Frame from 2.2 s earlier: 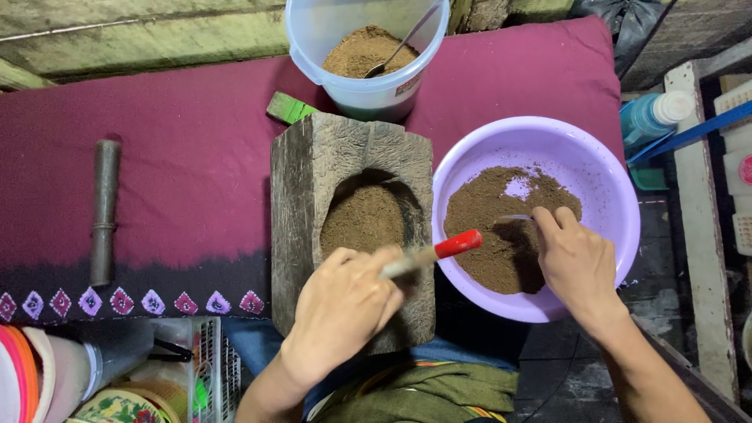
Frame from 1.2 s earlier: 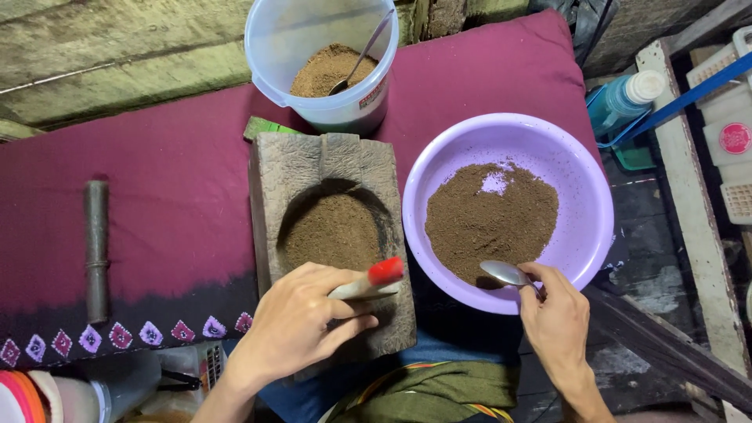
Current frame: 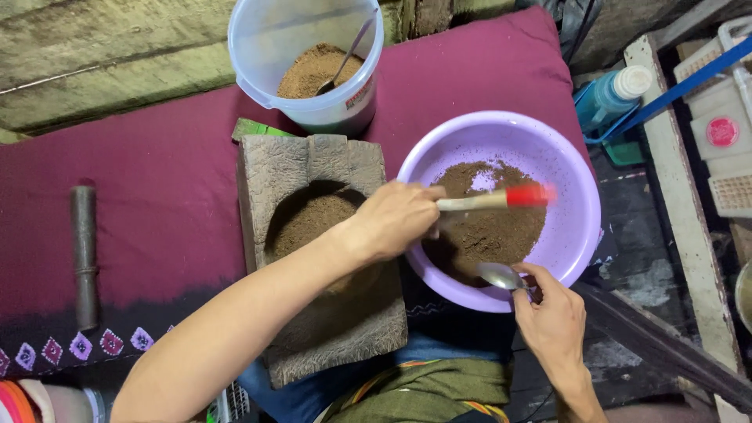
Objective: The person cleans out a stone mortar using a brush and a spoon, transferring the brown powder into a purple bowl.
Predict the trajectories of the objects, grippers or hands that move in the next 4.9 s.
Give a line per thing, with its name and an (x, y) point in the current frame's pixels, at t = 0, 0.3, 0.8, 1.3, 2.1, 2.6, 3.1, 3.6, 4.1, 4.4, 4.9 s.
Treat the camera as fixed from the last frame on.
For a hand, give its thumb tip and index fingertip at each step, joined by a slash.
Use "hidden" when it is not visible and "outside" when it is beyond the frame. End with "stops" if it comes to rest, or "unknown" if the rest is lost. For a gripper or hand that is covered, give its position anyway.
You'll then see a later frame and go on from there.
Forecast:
paintbrush with red-tipped wooden handle: (464, 203) (459, 226) (458, 193) (468, 216) (457, 228) (497, 207) (583, 145) (545, 129) (561, 154) (576, 186) (564, 219)
short metal spoon: (509, 280) (507, 281) (504, 282) (504, 282) (539, 267) (585, 241) (614, 180) (571, 150) (590, 176) (601, 201) (586, 235)
left hand: (438, 232)/(425, 221) (413, 249)/(400, 242) (427, 219)/(424, 212) (435, 248)/(436, 233) (441, 273)/(455, 261) (475, 243)/(468, 217) (555, 160)/(576, 130) (522, 140)/(543, 121) (540, 155)/(560, 136) (546, 183)/(571, 165) (530, 209)/(564, 199)
right hand: (523, 292)/(518, 268) (517, 288)/(516, 269) (516, 292)/(515, 268) (513, 291)/(513, 270) (542, 271)/(533, 272) (516, 253)/(545, 231) (576, 179)/(602, 156) (557, 161)/(562, 141) (577, 187)/(587, 172) (592, 216)/(604, 201) (574, 250)/(590, 238)

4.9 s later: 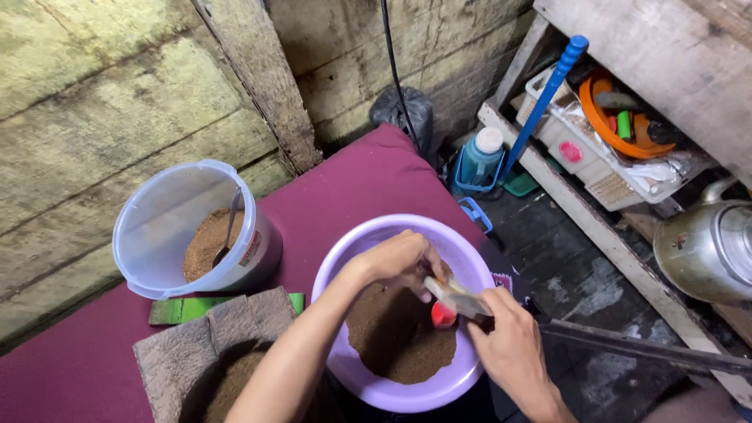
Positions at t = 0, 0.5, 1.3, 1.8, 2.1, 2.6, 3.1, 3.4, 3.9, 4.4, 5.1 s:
paintbrush with red-tipped wooden handle: (452, 301) (470, 337) (487, 341) (428, 274) (372, 256) (432, 336) (449, 338) (357, 361) outside outside outside
short metal spoon: (475, 309) (502, 353) (503, 376) (450, 299) (398, 262) (470, 352) (482, 359) (401, 393) (247, 382) (241, 382) (235, 382)
left hand: (423, 302)/(445, 283) (446, 329)/(470, 313) (464, 327)/(474, 310) (402, 270)/(417, 253) (348, 257)/(355, 242) (414, 365)/(409, 350) (431, 372)/(421, 358) (360, 401)/(355, 375) outside outside outside
right hand: (471, 325)/(478, 310) (489, 354)/(496, 349) (500, 354)/(512, 355) (456, 286)/(448, 273) (415, 242)/(396, 244) (492, 341)/(458, 332) (504, 349)/(465, 333) (432, 378)/(378, 358) (270, 389)/(261, 389) (278, 397)/(252, 393) (282, 408)/(265, 402)

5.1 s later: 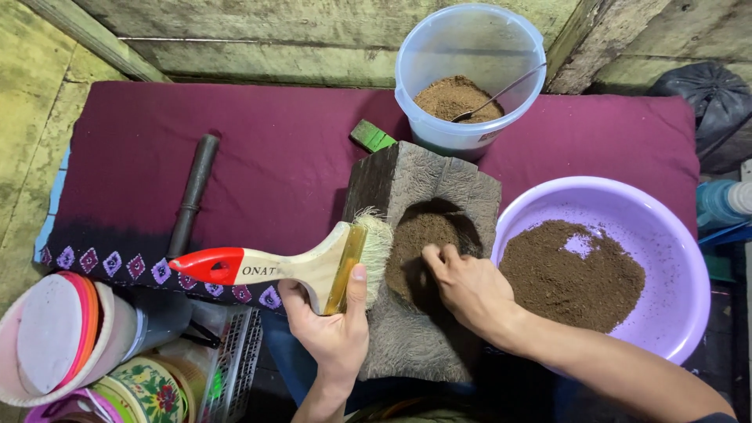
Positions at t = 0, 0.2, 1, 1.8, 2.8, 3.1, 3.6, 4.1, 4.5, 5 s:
paintbrush with red-tipped wooden handle: (291, 267) (291, 267) (270, 273) (332, 228) (320, 230) (312, 230) (313, 229) (322, 227) (310, 228) (304, 229)
left hand: (359, 273)/(311, 258) (361, 273)/(270, 260) (366, 272)/(313, 252) (389, 241)/(364, 217) (383, 239)/(372, 232) (382, 239)/(366, 230) (386, 242)/(371, 231) (387, 240)/(373, 229) stops
right hand: (448, 270)/(437, 256) (450, 239)/(436, 215) (442, 235)/(435, 219) (440, 268)/(425, 240) (441, 263)/(428, 238) (446, 236)/(436, 221) (450, 236)/(442, 226) (444, 241)/(435, 227) (448, 251)/(437, 238) (441, 256)/(431, 237)

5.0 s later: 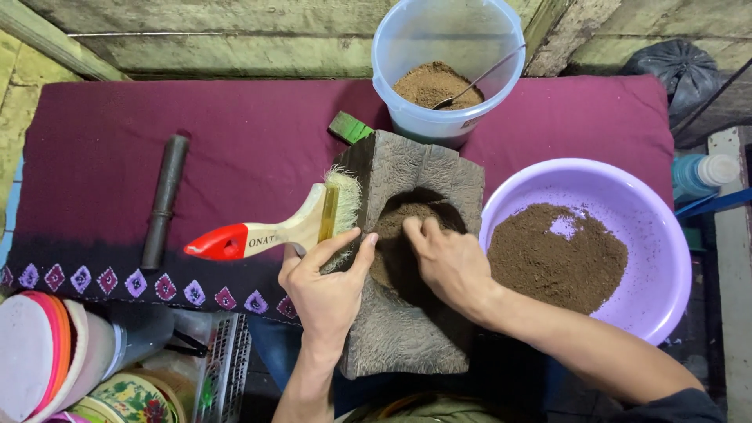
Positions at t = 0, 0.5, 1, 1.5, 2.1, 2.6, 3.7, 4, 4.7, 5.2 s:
right hand: (429, 248)/(418, 230) (437, 251)/(425, 233) (428, 257)/(417, 242) (424, 253)/(411, 243) (423, 241)/(411, 229) (423, 242)/(407, 230) (423, 240)/(406, 217) (401, 265)/(396, 251) (429, 235)/(415, 223) (429, 231)/(414, 218)

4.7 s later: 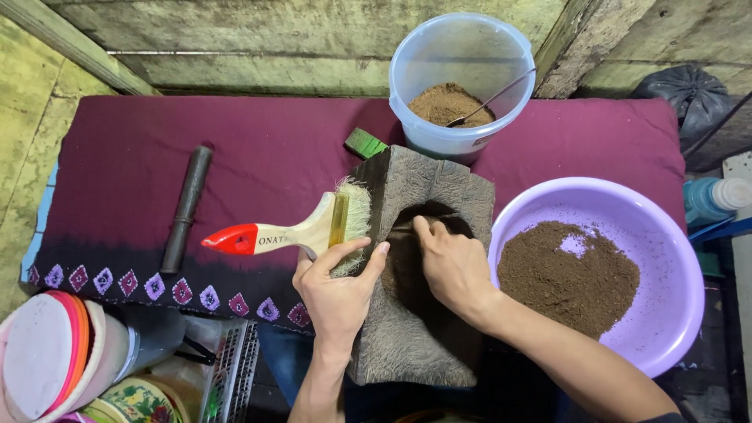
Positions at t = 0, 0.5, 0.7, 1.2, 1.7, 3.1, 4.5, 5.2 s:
short metal spoon: (418, 226) (415, 223) (396, 263) hidden hidden hidden hidden hidden
left hand: (390, 249)/(369, 240) (389, 251)/(368, 243) (392, 248)/(368, 238) (389, 250)/(367, 242) (388, 248)/(369, 244) (386, 244)/(373, 249) (385, 246)/(369, 261) (383, 245)/(365, 265)
right hand: (438, 247)/(425, 235) (438, 243)/(424, 230) (424, 277)/(410, 267) (431, 269)/(414, 256) (434, 259)/(419, 247) (427, 265)/(416, 252) (443, 279)/(431, 270) (456, 253)/(449, 241)

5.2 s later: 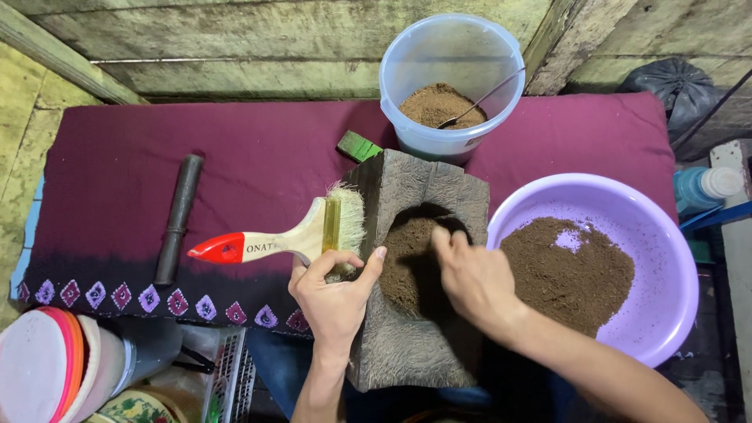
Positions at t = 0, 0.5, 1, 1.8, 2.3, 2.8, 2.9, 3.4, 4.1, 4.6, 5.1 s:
short metal spoon: hidden (521, 302) (516, 289) (524, 302) (529, 310) (529, 320) (528, 314) (533, 314) (530, 300) (520, 304) (498, 301)
right hand: (453, 255)/(446, 243) (447, 277)/(447, 269) (453, 253)/(444, 244) (457, 270)/(445, 259) (459, 281)/(448, 271) (458, 283)/(451, 277) (457, 281)/(447, 269) (449, 286)/(451, 277) (451, 269)/(450, 260) (440, 274)/(440, 267) (426, 282)/(417, 270)

